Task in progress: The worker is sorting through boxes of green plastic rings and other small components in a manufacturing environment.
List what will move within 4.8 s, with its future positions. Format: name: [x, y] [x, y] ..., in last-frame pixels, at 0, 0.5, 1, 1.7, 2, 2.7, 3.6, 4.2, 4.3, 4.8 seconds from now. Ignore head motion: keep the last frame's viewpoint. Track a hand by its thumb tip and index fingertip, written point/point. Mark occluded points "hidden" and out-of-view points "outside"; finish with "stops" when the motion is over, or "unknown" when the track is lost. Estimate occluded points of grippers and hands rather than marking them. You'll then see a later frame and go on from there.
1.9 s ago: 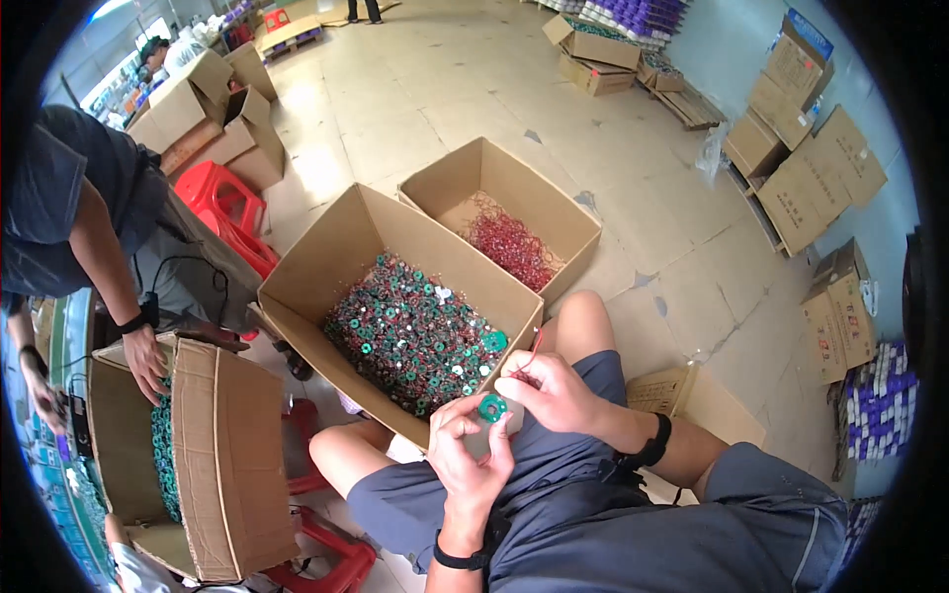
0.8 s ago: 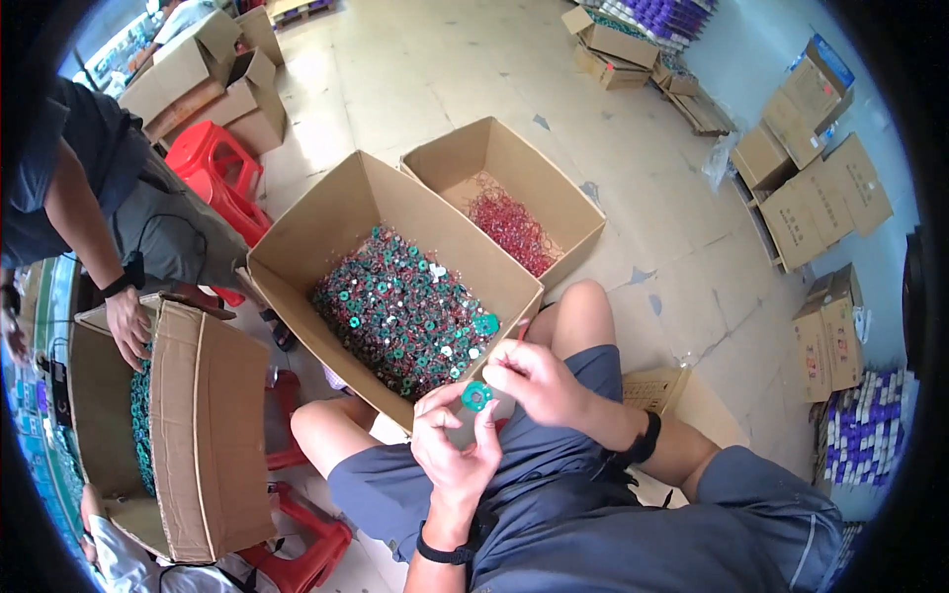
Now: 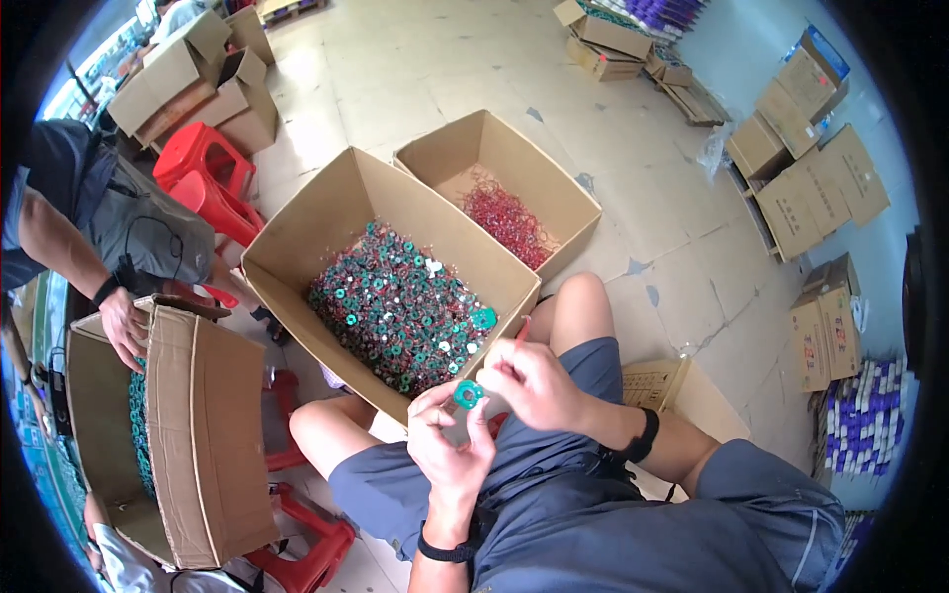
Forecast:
green ring-shaped circuit board: [467, 394] [468, 399] [469, 403] [464, 399] [459, 402] [464, 399] [440, 406] [257, 494] [170, 492] hidden
thin red wire with connector: [520, 337] [503, 350] [501, 353] [514, 346] [515, 349] [519, 342] [527, 296] hidden hidden hidden
left hand: [488, 398]/[450, 421] [485, 403]/[446, 422] [483, 407]/[446, 429] [479, 404]/[445, 426] [474, 405]/[441, 427] [476, 403]/[448, 420] [453, 409]/[429, 420] [266, 497]/[231, 491] [177, 491]/[151, 484] [137, 442]/[129, 441]
right hand: [485, 382]/[495, 381] [482, 388]/[488, 383] [482, 386]/[488, 385] [480, 380]/[488, 380] [481, 389]/[478, 392] [478, 387]/[488, 383] [497, 313]/[499, 318] [462, 404]/[455, 385] [468, 414]/[458, 392] [479, 397]/[469, 391]

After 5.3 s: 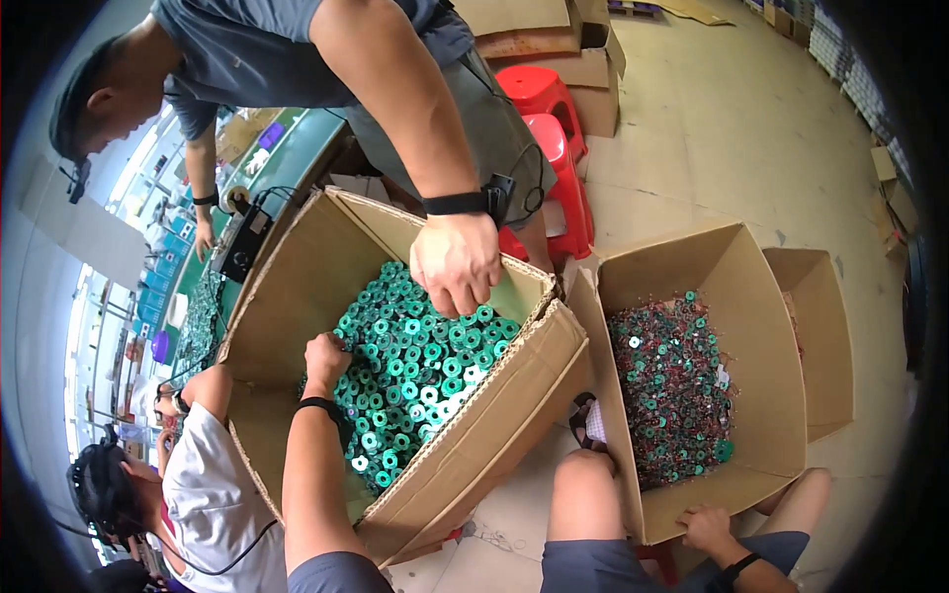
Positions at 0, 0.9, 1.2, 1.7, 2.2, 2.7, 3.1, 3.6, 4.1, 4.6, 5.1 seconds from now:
thin red wire with connector: hidden hidden hidden hidden hidden [716, 498] [749, 532] [762, 565] [771, 568] [769, 569] [766, 580]
left hand: [342, 354]/[341, 346] [492, 439]/[479, 450] [686, 402]/[684, 393] [618, 456]/[620, 442] [644, 439]/[645, 439] [709, 507]/[721, 503] [701, 563]/[714, 532] outside/[730, 584] outside/[742, 582] outside/[744, 589] outside/[732, 592]
right hand: [685, 540]/[682, 525] [672, 537]/[676, 527] [691, 535]/[695, 528] [683, 531]/[686, 527] [680, 535]/[686, 524] [708, 508]/[712, 489] [739, 545]/[730, 543] [740, 589]/[739, 587] [744, 587]/[738, 586] [750, 586]/[738, 588] [747, 588]/[748, 587]

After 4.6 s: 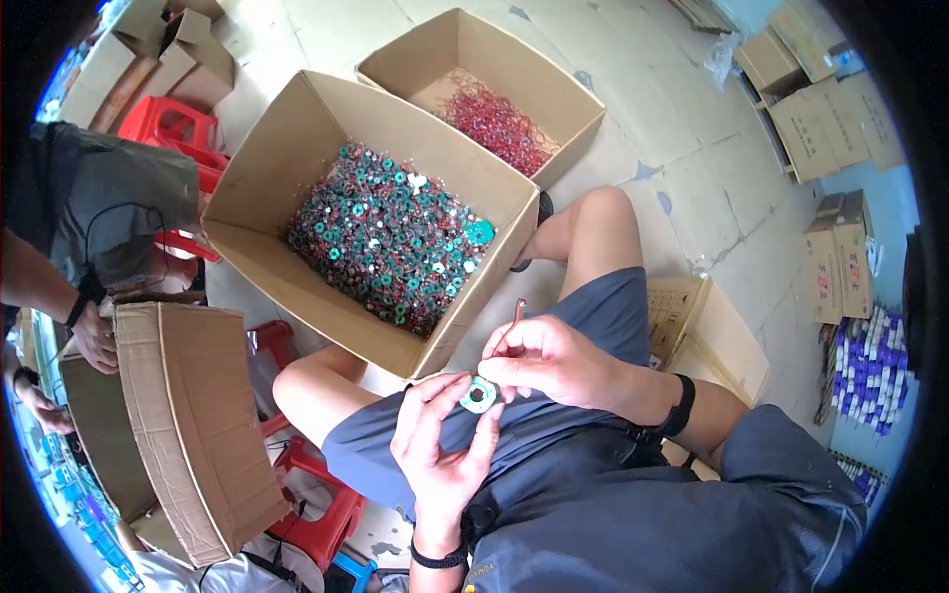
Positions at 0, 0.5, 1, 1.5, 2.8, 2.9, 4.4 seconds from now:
green ring-shaped circuit board: [477, 394] [471, 391] [455, 392] [450, 396] [453, 389] stops
thin red wire with connector: [507, 331] [518, 345] [480, 325] [531, 317] [471, 330] [480, 327] [541, 349]
left hand: [494, 407]/[470, 380] [486, 397]/[447, 396] [470, 393]/[427, 413] [468, 399]/[425, 425] [469, 393]/[427, 420] [468, 392]/[426, 418] [464, 385]/[429, 407]
right hand: [486, 369]/[481, 378] [485, 373]/[492, 370] [458, 371]/[467, 371] [465, 380]/[475, 377] [457, 366]/[471, 368] [456, 366]/[470, 367] [455, 369]/[469, 356]

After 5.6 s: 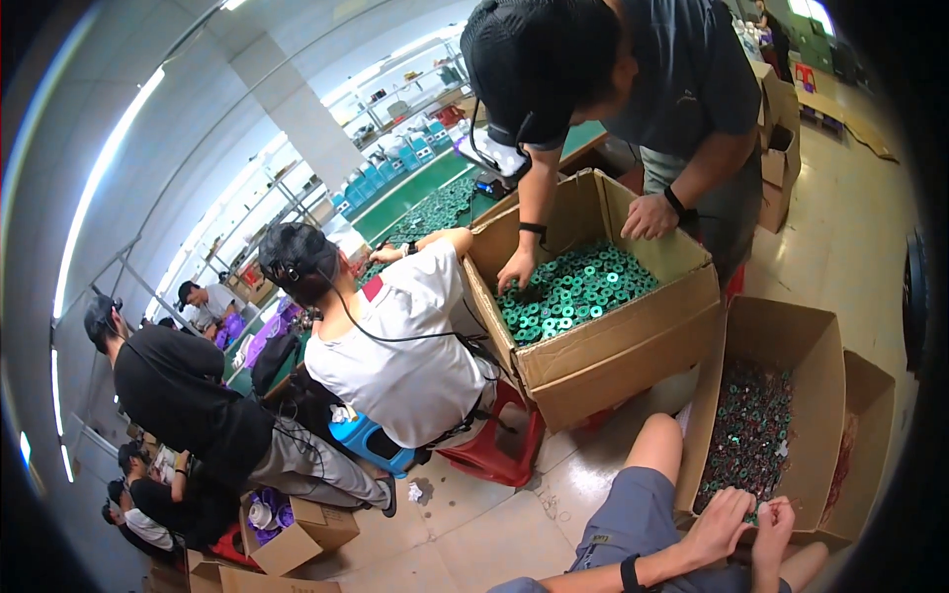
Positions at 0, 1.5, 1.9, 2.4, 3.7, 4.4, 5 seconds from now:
green ring-shaped circuit board: [750, 517] [734, 517] [739, 520] [737, 528] [659, 393] hidden hidden
left hand: [746, 520]/[748, 507] [735, 523]/[733, 509] [738, 531]/[736, 512] [737, 538]/[731, 519] [662, 399]/[651, 378] [560, 302]/[557, 297] [553, 310]/[552, 300]
right hand: [766, 505]/[767, 511] [742, 516]/[744, 521] [748, 519]/[748, 524] [743, 523]/[742, 527] [712, 531]/[714, 526] [711, 541]/[720, 536] [708, 555]/[716, 547]

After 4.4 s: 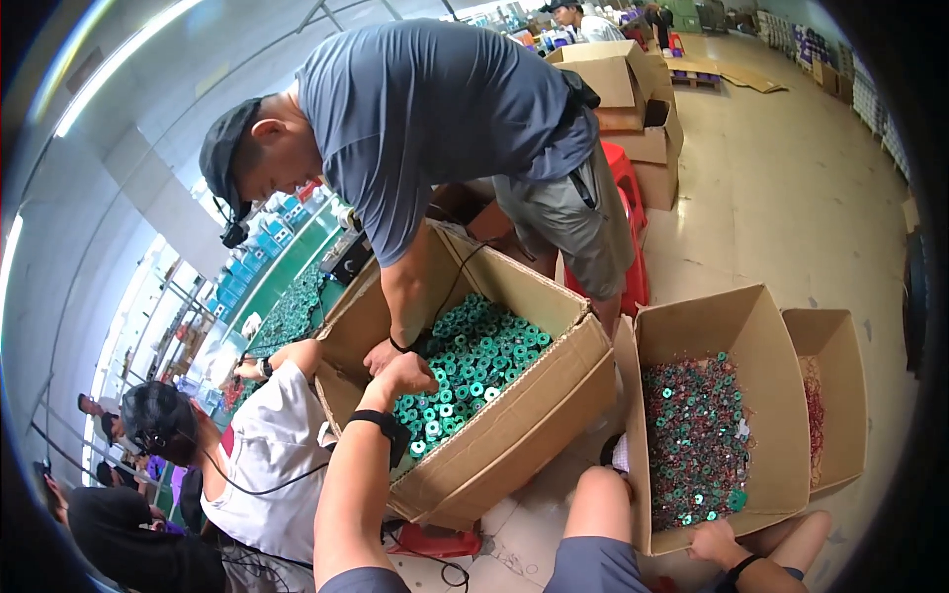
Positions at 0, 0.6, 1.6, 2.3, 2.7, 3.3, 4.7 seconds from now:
left hand: [431, 389]/[429, 382] [433, 390]/[430, 379] [462, 379]/[463, 377] [466, 374]/[466, 374] [471, 329]/[467, 333] [566, 520]/[567, 513] [633, 432]/[625, 426]
right hand: [691, 552]/[699, 543] [694, 565]/[700, 553] [701, 558]/[706, 551] [704, 550]/[709, 544] [708, 549]/[713, 543] [699, 545]/[702, 537] [719, 499]/[728, 492]

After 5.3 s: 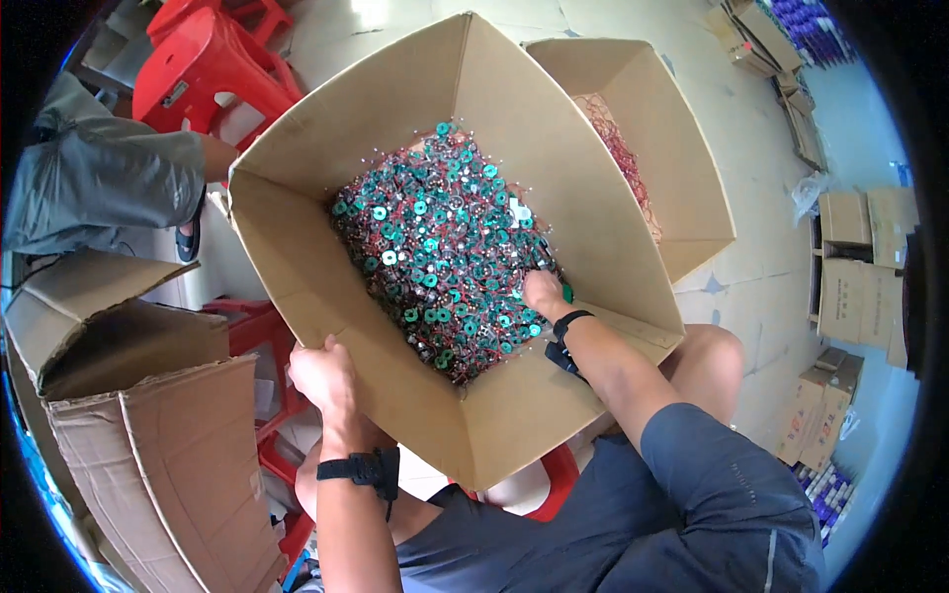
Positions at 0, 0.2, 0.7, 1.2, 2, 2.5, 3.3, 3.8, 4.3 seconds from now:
green ring board with red wire: hidden hidden [584, 461] outside hidden hidden hidden hidden hidden
left hand: [332, 340]/[319, 334] [331, 337]/[319, 334] [421, 375]/[375, 347] [560, 575]/[557, 549] [381, 534]/[388, 533] [358, 531]/[359, 528] [377, 556]/[369, 552] [386, 553]/[374, 549] [556, 558]/[573, 531]
right hand: [530, 287]/[529, 286] [532, 297]/[533, 294] [625, 454]/[620, 444] [635, 589]/[624, 589] [657, 534]/[651, 538] [639, 512]/[635, 514] [645, 514]/[645, 513] [652, 504]/[654, 501] [698, 486]/[684, 499]

